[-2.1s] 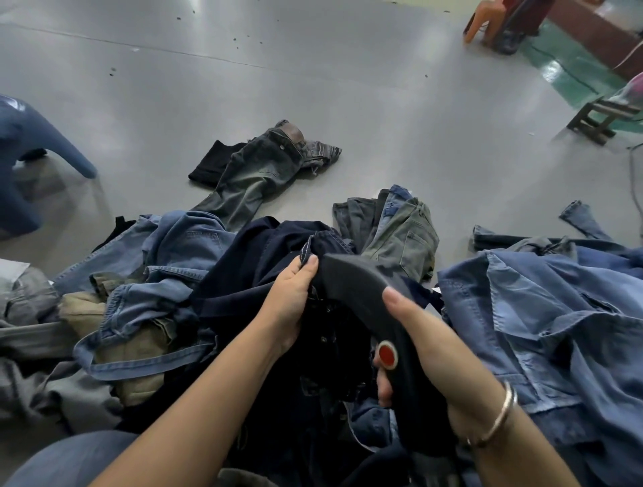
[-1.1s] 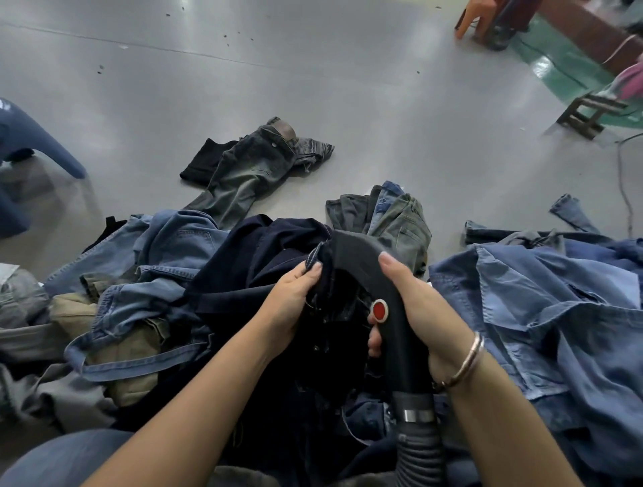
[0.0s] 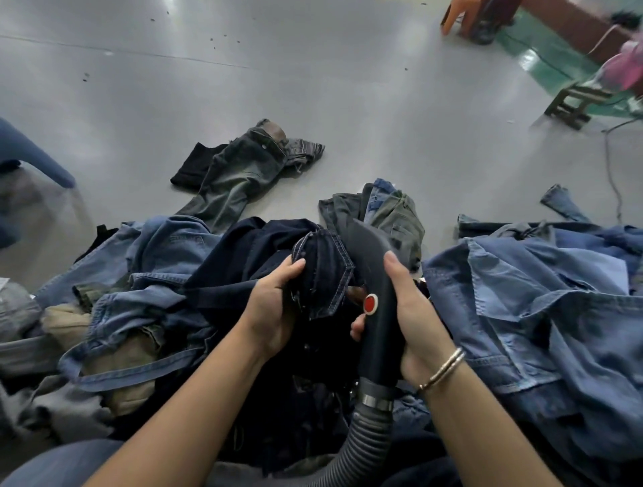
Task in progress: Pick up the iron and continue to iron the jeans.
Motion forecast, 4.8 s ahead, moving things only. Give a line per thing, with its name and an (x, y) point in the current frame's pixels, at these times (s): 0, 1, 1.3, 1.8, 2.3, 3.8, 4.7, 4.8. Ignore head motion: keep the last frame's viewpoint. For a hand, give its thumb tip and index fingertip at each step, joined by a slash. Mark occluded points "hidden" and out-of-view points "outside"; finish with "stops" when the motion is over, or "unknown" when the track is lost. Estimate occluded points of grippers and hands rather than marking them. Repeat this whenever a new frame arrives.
black handheld iron with red button and hose: (382, 296) (374, 312) (364, 308) (357, 312) (366, 294) (368, 317) (356, 281) (353, 283)
dark navy jeans with white stitching: (320, 321) (297, 301) (297, 307) (298, 312) (300, 308) (307, 318) (314, 331) (313, 335)
left hand: (307, 261)/(328, 248) (289, 247)/(302, 226) (295, 251)/(302, 227) (302, 252)/(303, 230) (295, 250)/(294, 228) (302, 257)/(302, 235) (304, 238)/(336, 287) (316, 264)/(330, 292)
right hand: (380, 252)/(359, 268) (371, 291)/(355, 293) (352, 272)/(344, 288) (343, 273)/(330, 296) (361, 250)/(342, 286) (363, 276)/(339, 306) (345, 270)/(351, 245) (344, 277)/(348, 250)

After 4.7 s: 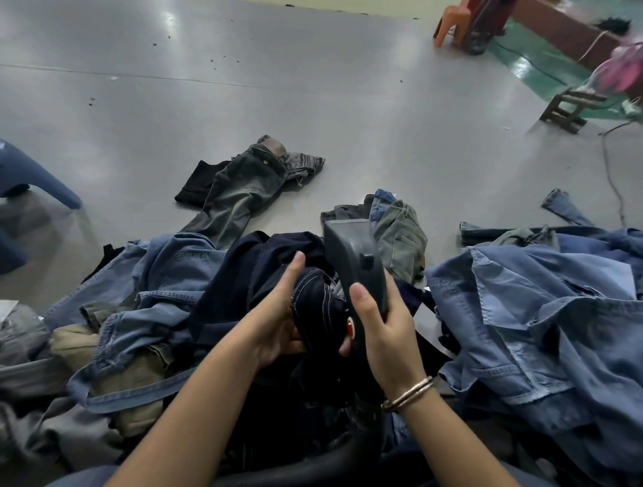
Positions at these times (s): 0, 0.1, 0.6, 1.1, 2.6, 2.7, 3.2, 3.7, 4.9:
black handheld iron with red button and hose: (362, 296) (358, 298) (400, 310) (390, 299) (362, 309) (370, 304) (388, 296) (370, 333) (379, 295)
dark navy jeans with white stitching: (321, 346) (320, 351) (305, 324) (319, 349) (313, 381) (312, 382) (310, 366) (310, 328) (328, 352)
left hand: (308, 254)/(342, 301) (321, 279)/(336, 306) (278, 269)/(288, 248) (304, 319)/(315, 311) (343, 317)/(336, 344) (342, 306)/(343, 333) (322, 303)/(326, 303) (306, 278)/(304, 253) (310, 279)/(341, 305)
right hand: (350, 286)/(355, 259) (349, 293)/(352, 264) (411, 293)/(378, 312) (391, 263)/(372, 285) (364, 305)/(344, 280) (372, 300)/(350, 280) (392, 282)/(370, 281) (361, 308)/(356, 318) (381, 275)/(361, 286)

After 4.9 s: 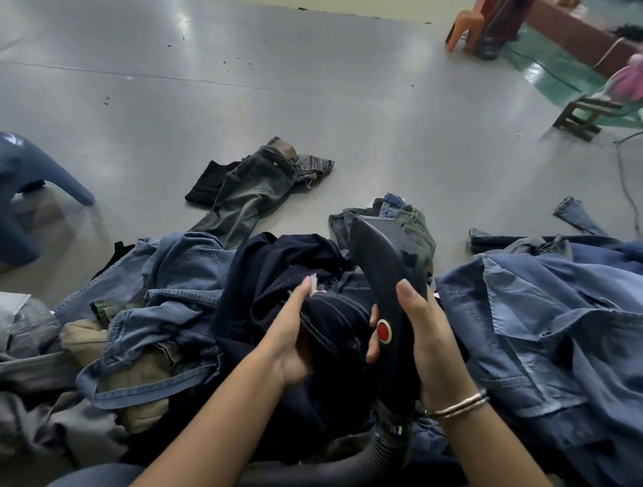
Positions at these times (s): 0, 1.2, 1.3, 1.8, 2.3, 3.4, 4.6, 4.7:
black handheld iron with red button and hose: (392, 301) (427, 302) (412, 311) (427, 291) (412, 307) (426, 297) (333, 282) (329, 281)
dark navy jeans with white stitching: (337, 356) (341, 361) (340, 366) (350, 361) (332, 338) (352, 348) (383, 328) (383, 328)
left hand: (320, 282)/(351, 309) (336, 308)/(337, 299) (348, 320)/(339, 293) (354, 331)/(373, 333) (319, 287)/(329, 278) (337, 315)/(356, 309) (319, 300)/(355, 305) (316, 297)/(352, 306)
right hand: (395, 281)/(373, 291) (439, 274)/(403, 285) (416, 277)/(391, 286) (444, 269)/(405, 267) (425, 278)/(400, 281) (413, 267)/(413, 277) (314, 300)/(322, 270) (308, 300)/(317, 266)

